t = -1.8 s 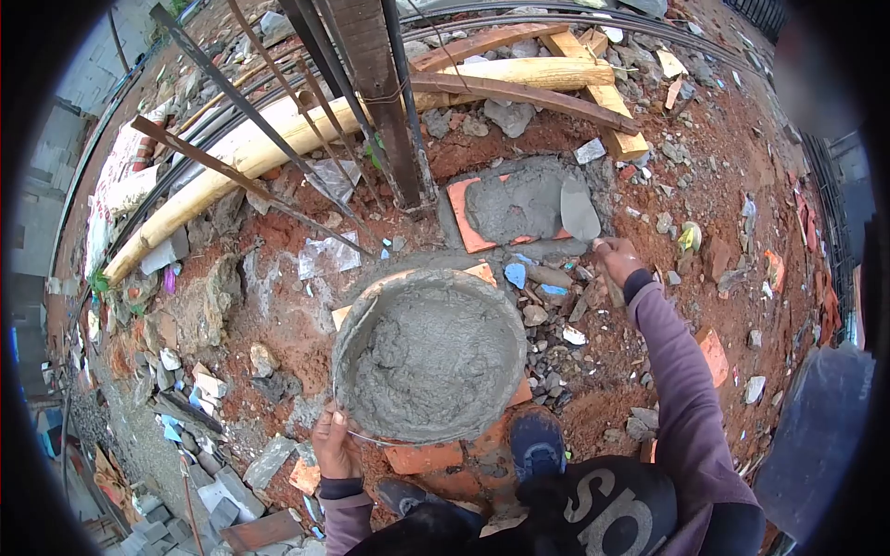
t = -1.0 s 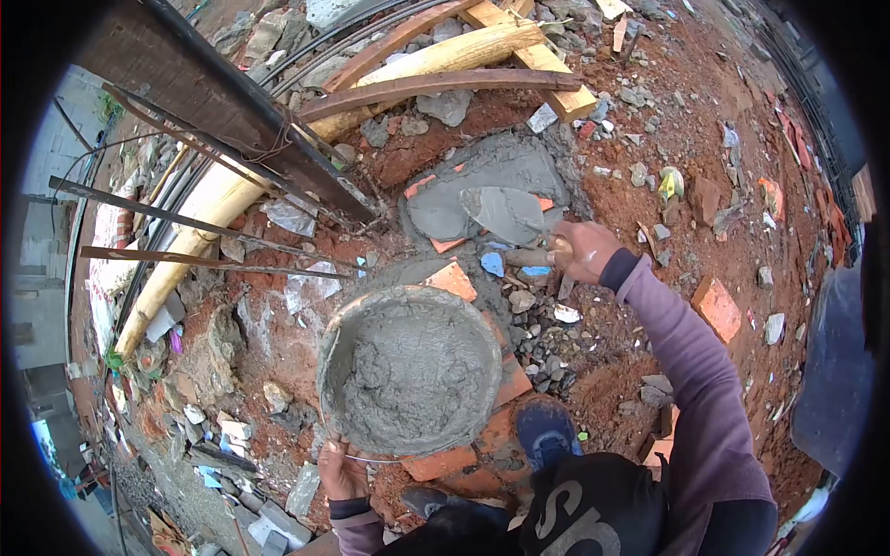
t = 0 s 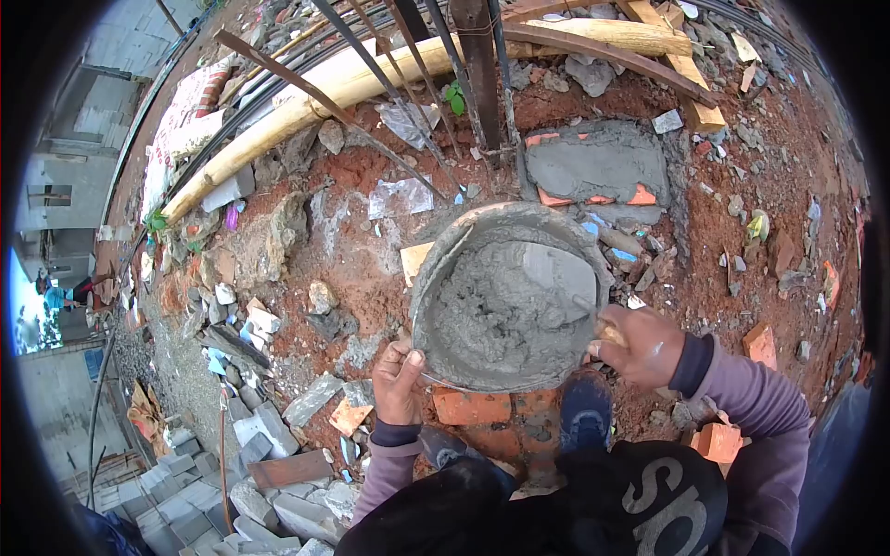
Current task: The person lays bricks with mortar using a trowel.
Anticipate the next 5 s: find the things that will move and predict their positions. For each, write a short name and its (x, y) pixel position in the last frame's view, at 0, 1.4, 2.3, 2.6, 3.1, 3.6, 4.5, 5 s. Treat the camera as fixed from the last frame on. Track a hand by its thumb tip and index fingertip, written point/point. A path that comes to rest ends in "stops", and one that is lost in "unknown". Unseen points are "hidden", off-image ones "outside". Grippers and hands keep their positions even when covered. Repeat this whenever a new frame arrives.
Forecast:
steel trowel with wooden handle: (573, 292) (598, 222) (645, 219) (514, 322) stops
mortar bucket with wire handle: (509, 297) (499, 304) (498, 304) (485, 301) (481, 300) (493, 305) (492, 311) (495, 312)
orange brick: (719, 442) (719, 442) (719, 442) (719, 442) (721, 442) (712, 453) (572, 171) (559, 165)
left hand: (414, 354)/(415, 345) (400, 354)/(403, 338) (398, 356)/(401, 345) (394, 357)/(396, 334) (398, 354)/(406, 331) (396, 358)/(398, 338) (398, 358)/(403, 345) (397, 358)/(404, 349)
right hand: (598, 346)/(611, 336) (618, 245)/(615, 244) (675, 240)/(666, 254) (618, 398)/(611, 367) (734, 463)/(758, 440) (719, 472)/(739, 435) (572, 188)/(589, 150) (549, 177)/(562, 139)

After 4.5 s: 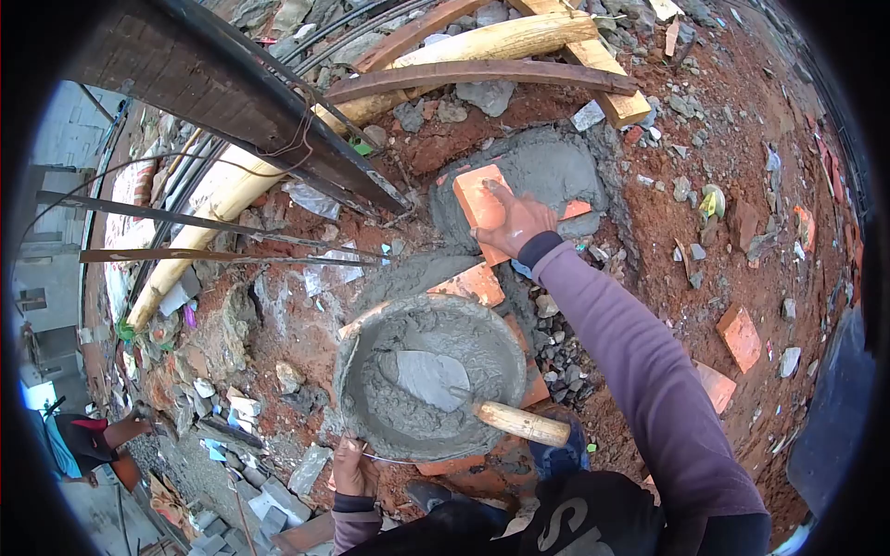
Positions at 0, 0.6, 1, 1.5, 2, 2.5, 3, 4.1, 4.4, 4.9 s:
orange brick: (487, 208) (473, 202) (469, 201) (467, 204) (466, 203) (472, 208) stops
greyish orange brick: (712, 386) (712, 386) (712, 386) (712, 386) (712, 386) (712, 386) (700, 387) (503, 180) (506, 184) (511, 183)
right hand: (483, 236)/(496, 185) (461, 224)/(468, 177) (460, 227)/(466, 181) (457, 226)/(461, 180) (455, 228)/(459, 179) (539, 265)/(544, 218) (711, 410)/(717, 371) (494, 202)/(505, 163) (499, 213)/(508, 173) (505, 210)/(514, 174)

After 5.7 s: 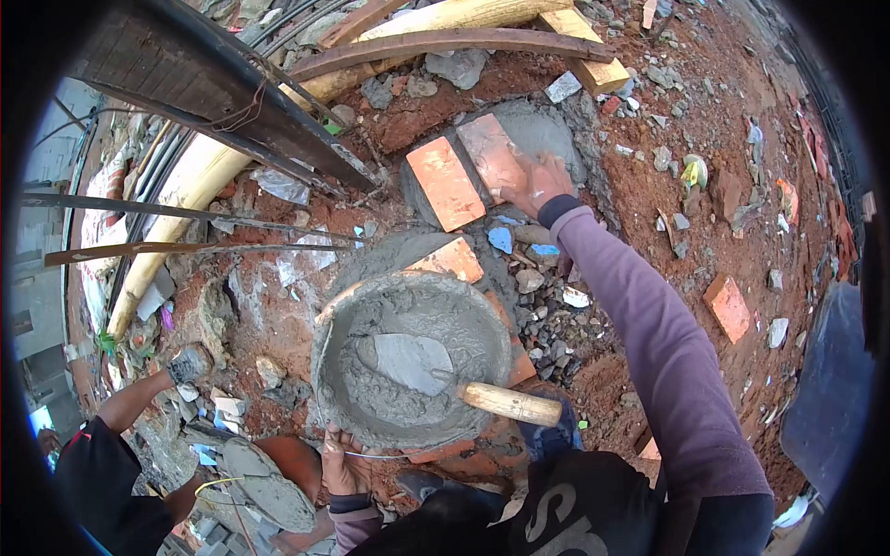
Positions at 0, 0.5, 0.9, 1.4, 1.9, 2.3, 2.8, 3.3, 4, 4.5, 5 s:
orange brick: (727, 307) (726, 307) (711, 277) (544, 134) (548, 135) stops
right hand: (509, 190)/(517, 150) (728, 346)/(747, 295) (708, 318)/(734, 269) (540, 158)/(550, 122) (543, 158)/(550, 126) (542, 155)/(548, 124) (481, 172)/(488, 144) (481, 172)/(490, 139) (476, 164)/(476, 130) (429, 203)/(433, 157) (494, 385)/(507, 343)

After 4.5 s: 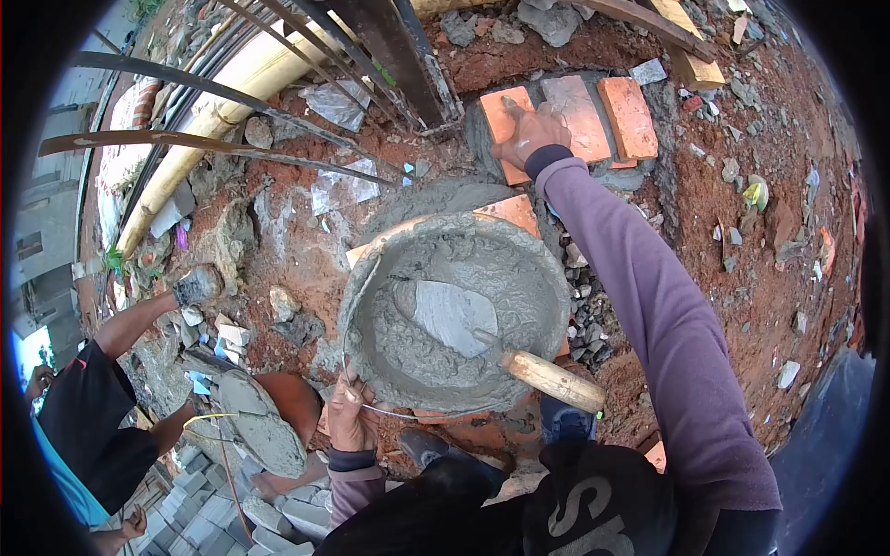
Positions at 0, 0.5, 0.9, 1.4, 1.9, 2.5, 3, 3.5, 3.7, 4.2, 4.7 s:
steel trowel with wooden handle: (476, 331) (476, 331) (487, 334) (524, 342) (582, 276) (673, 172) (609, 138) (622, 131) (602, 131) (517, 275) (494, 362)
left hand: (350, 391)/(352, 369) (355, 384)/(356, 367) (360, 390)/(359, 372) (371, 401)/(369, 378) (359, 394)/(359, 372) (359, 387)/(358, 376) (361, 391)/(360, 377) (362, 390)/(358, 374) (359, 395)/(362, 379) (380, 402)/(373, 378) (373, 405)/(370, 380)
right hand: (498, 151)/(510, 105) (564, 361)/(585, 317) (561, 407)/(566, 371) (591, 418)/(568, 380) (653, 397)/(645, 341) (665, 217)/(665, 202) (628, 196)/(628, 173) (610, 189)/(621, 168) (606, 197)/(619, 171) (581, 362)/(566, 325) (565, 424)/(539, 400)

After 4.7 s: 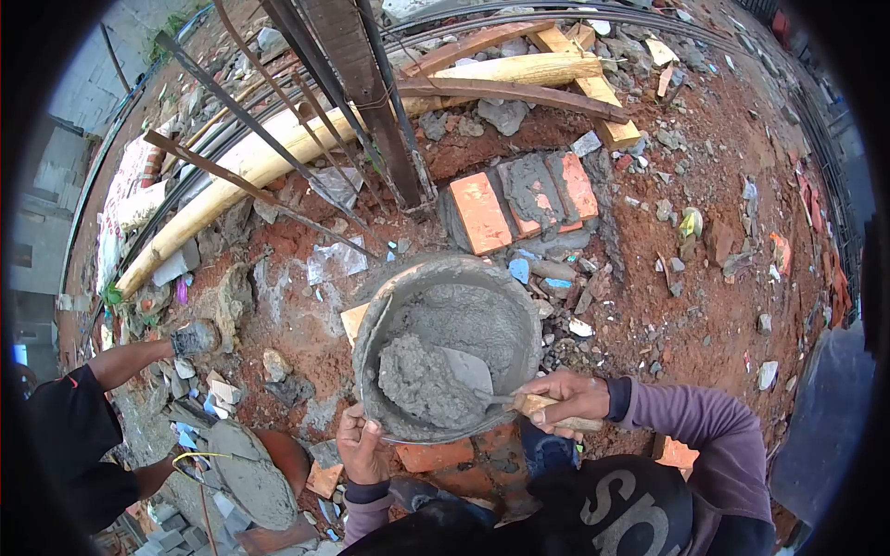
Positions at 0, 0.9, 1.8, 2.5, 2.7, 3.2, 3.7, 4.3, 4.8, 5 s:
steel trowel with wooden handle: (473, 386) (535, 204) (512, 306) (467, 387) (494, 367) (604, 193) (594, 189) (618, 199) (606, 200) (540, 233)
right hand: (537, 418)/(513, 407) (532, 245)/(535, 233) (596, 345)/(572, 312) (529, 409)/(511, 404) (572, 394)/(543, 387) (603, 239)/(614, 218) (589, 242)/(600, 218) (605, 242)/(620, 225) (601, 259)/(611, 237) (556, 275)/(553, 268)

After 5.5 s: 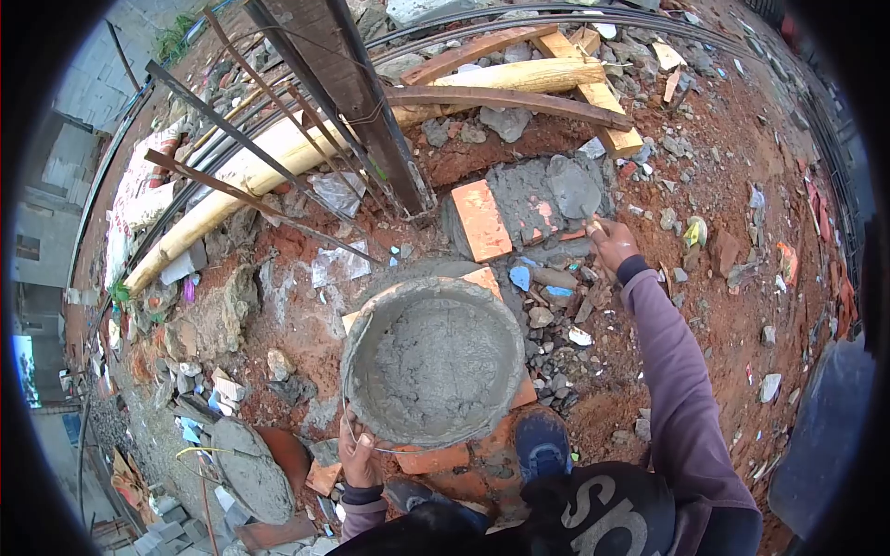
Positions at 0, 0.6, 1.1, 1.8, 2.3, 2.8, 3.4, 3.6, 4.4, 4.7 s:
steel trowel with wooden handle: (580, 199) (587, 216) (517, 252) (357, 404) (416, 387) (300, 309) (289, 325) (310, 287) (314, 433) (289, 426)
mortar bucket with wire handle: (432, 361) (432, 364) (414, 376) (296, 472) (287, 464) (302, 464) (305, 464) (304, 462) (298, 461) (290, 467)
left hand: (366, 434)/(354, 406) (372, 432)/(366, 404) (362, 422)/(359, 397) (256, 499)/(252, 488) (263, 483)/(262, 472) (282, 493)/(282, 481) (286, 504)/(292, 492) (282, 503)/(287, 491) (278, 493)/(282, 486) (274, 486)/(278, 481)
right hand: (590, 227)/(589, 227) (605, 243)/(595, 245) (530, 329)/(525, 307) (389, 463)/(381, 446) (438, 455)/(440, 438) (323, 352)/(330, 335) (311, 351)/(319, 335) (327, 320)/(338, 311) (348, 435)/(329, 420) (319, 429)/(303, 420)

